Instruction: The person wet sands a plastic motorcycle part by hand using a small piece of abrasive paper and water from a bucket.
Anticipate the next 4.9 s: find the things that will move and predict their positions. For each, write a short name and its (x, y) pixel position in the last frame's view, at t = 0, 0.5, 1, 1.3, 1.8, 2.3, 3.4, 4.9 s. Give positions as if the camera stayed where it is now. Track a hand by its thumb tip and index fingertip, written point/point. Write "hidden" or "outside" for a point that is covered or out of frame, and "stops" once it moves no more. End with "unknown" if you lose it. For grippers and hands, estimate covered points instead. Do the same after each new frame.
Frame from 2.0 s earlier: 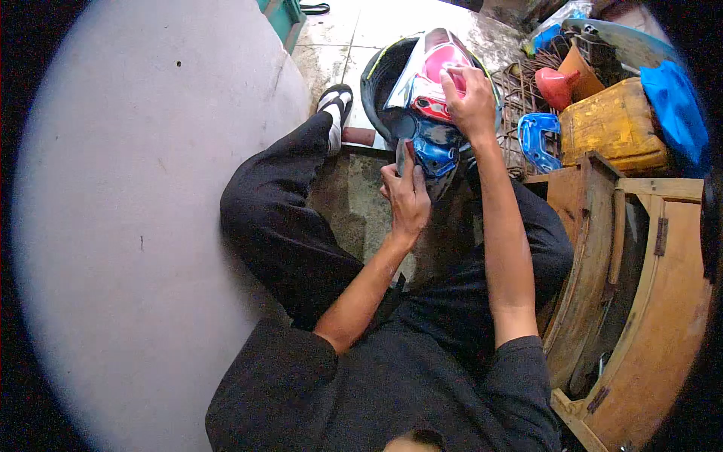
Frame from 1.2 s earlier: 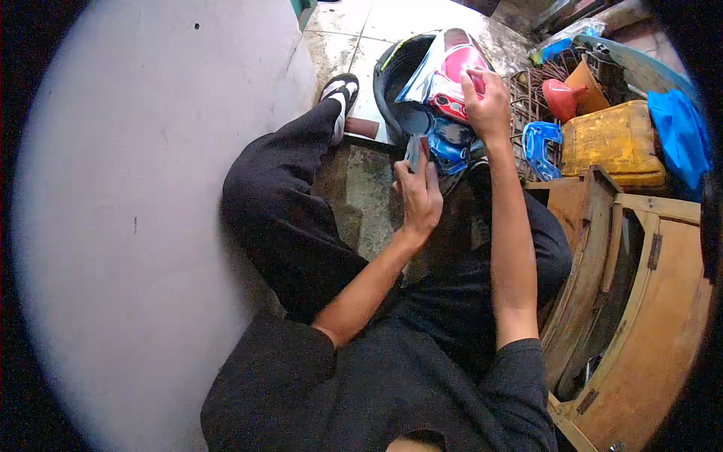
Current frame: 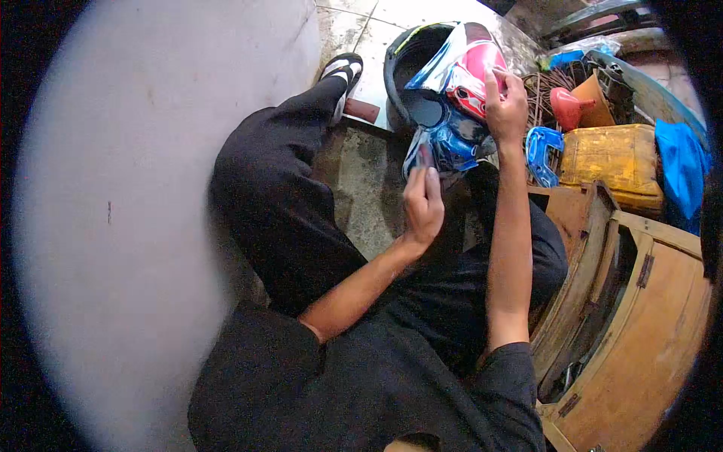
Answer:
small folded piece of sandpaper: (425, 156) (430, 152) (428, 157) (420, 146) (425, 163) (409, 150) stops
left hand: (433, 167)/(435, 164) (439, 172)/(436, 156) (436, 178)/(426, 152) (431, 167)/(419, 139) (437, 181)/(419, 147) (415, 159)/(409, 145) (410, 152)/(413, 156) (411, 151)/(413, 163)

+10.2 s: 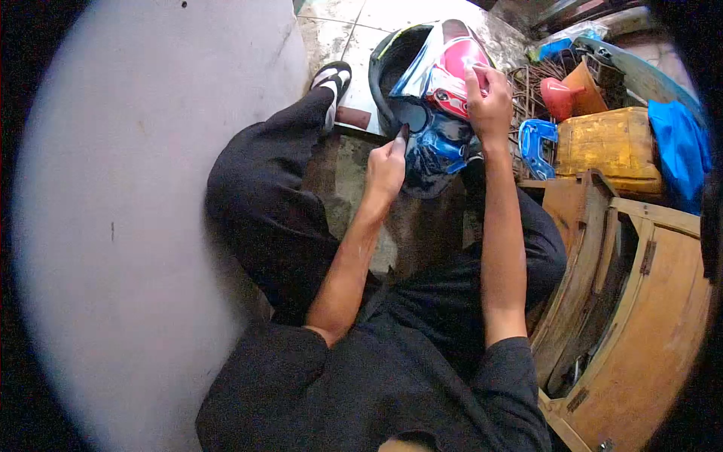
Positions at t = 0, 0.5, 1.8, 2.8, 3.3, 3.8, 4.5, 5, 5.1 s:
pink, white and blue plastic motorcycle fender: (447, 90) (449, 92) (464, 92) (453, 95) (451, 95) (448, 94) (446, 94) (453, 93) (455, 90)
small folded piece of sandpaper: (402, 134) (401, 139) (452, 81) (411, 103) (414, 96) (414, 93) (408, 72) (433, 55) (429, 72)
left hand: (403, 139)/(406, 149) (403, 144)/(405, 156) (457, 106)/(464, 80) (423, 122)/(412, 101) (420, 106)/(415, 88) (427, 106)/(413, 86) (411, 74)/(408, 81) (436, 63)/(427, 54) (436, 77)/(427, 67)
right hand: (469, 71)/(474, 69) (470, 72)/(475, 68) (492, 81)/(482, 77) (462, 91)/(477, 82) stops

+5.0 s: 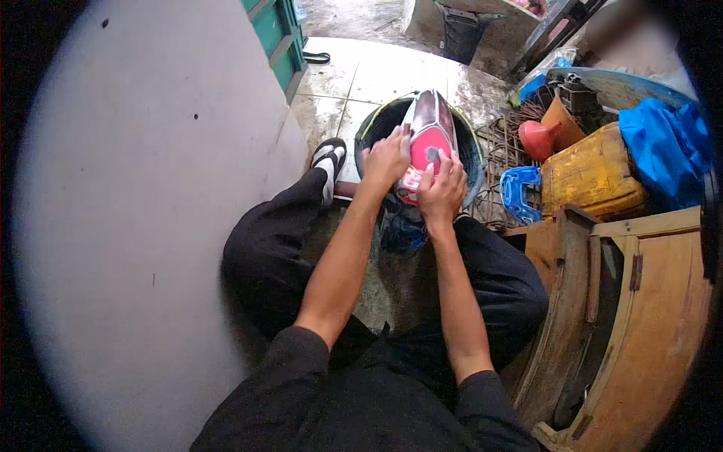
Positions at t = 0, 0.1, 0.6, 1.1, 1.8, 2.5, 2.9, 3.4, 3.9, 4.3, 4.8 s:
pink, white and blue plastic motorcycle fender: (424, 165) (424, 162) (423, 164) (428, 159) (430, 159) (433, 155) (435, 153) (431, 155) (429, 156) stops
small folded piece of sandpaper: (404, 131) (402, 149) (399, 150) hidden hidden (413, 134) (417, 131) (415, 136) (414, 140) (416, 139) (410, 126)
left hand: (406, 140)/(401, 130) (406, 153)/(401, 143) (397, 157)/(394, 154) (389, 151)/(386, 156) (399, 146)/(397, 152) (424, 157)/(416, 132) (425, 160)/(421, 132) unknown

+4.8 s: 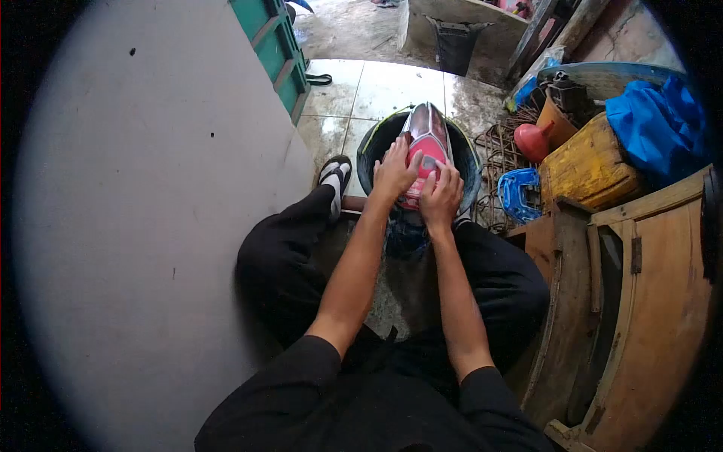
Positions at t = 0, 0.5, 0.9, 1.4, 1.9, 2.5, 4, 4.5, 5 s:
small folded piece of sandpaper: (406, 138) (408, 133) (408, 138) (412, 133) (428, 111) (429, 121) (436, 100) stops
left hand: (419, 160)/(402, 141) (417, 147)/(405, 132) (425, 151)/(403, 135) (425, 144)/(407, 126) (443, 126)/(427, 107) (444, 137)/(426, 117) (448, 112)/(434, 102) (446, 114)/(431, 104) (441, 116)/(431, 108)
right hand: (431, 175)/(439, 162) (431, 170)/(450, 156) (429, 175)/(442, 158) (428, 174)/(435, 156) (431, 173)/(438, 157) (433, 178)/(440, 160) (438, 190)/(438, 170) stops

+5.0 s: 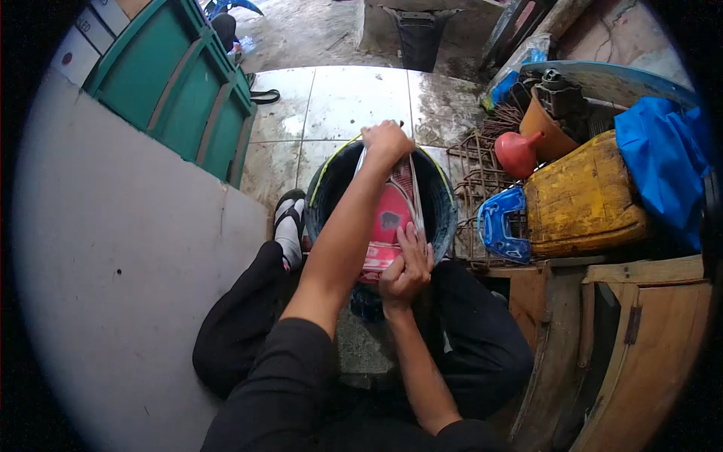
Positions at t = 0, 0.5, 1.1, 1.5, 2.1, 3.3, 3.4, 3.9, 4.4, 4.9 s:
small folded piece of sandpaper: (400, 124) (397, 122) (393, 118) (389, 127) (389, 118) (361, 119) (366, 117) (380, 124) (373, 107) (379, 125)
left hand: (404, 142)/(391, 130) (406, 139)/(397, 124) (411, 139)/(392, 120) (407, 147)/(388, 125) (394, 131)/(389, 129) (357, 126)/(362, 122) (358, 124)/(366, 120) (372, 137)/(391, 121) (372, 124)/(385, 112) (368, 135)/(384, 126)

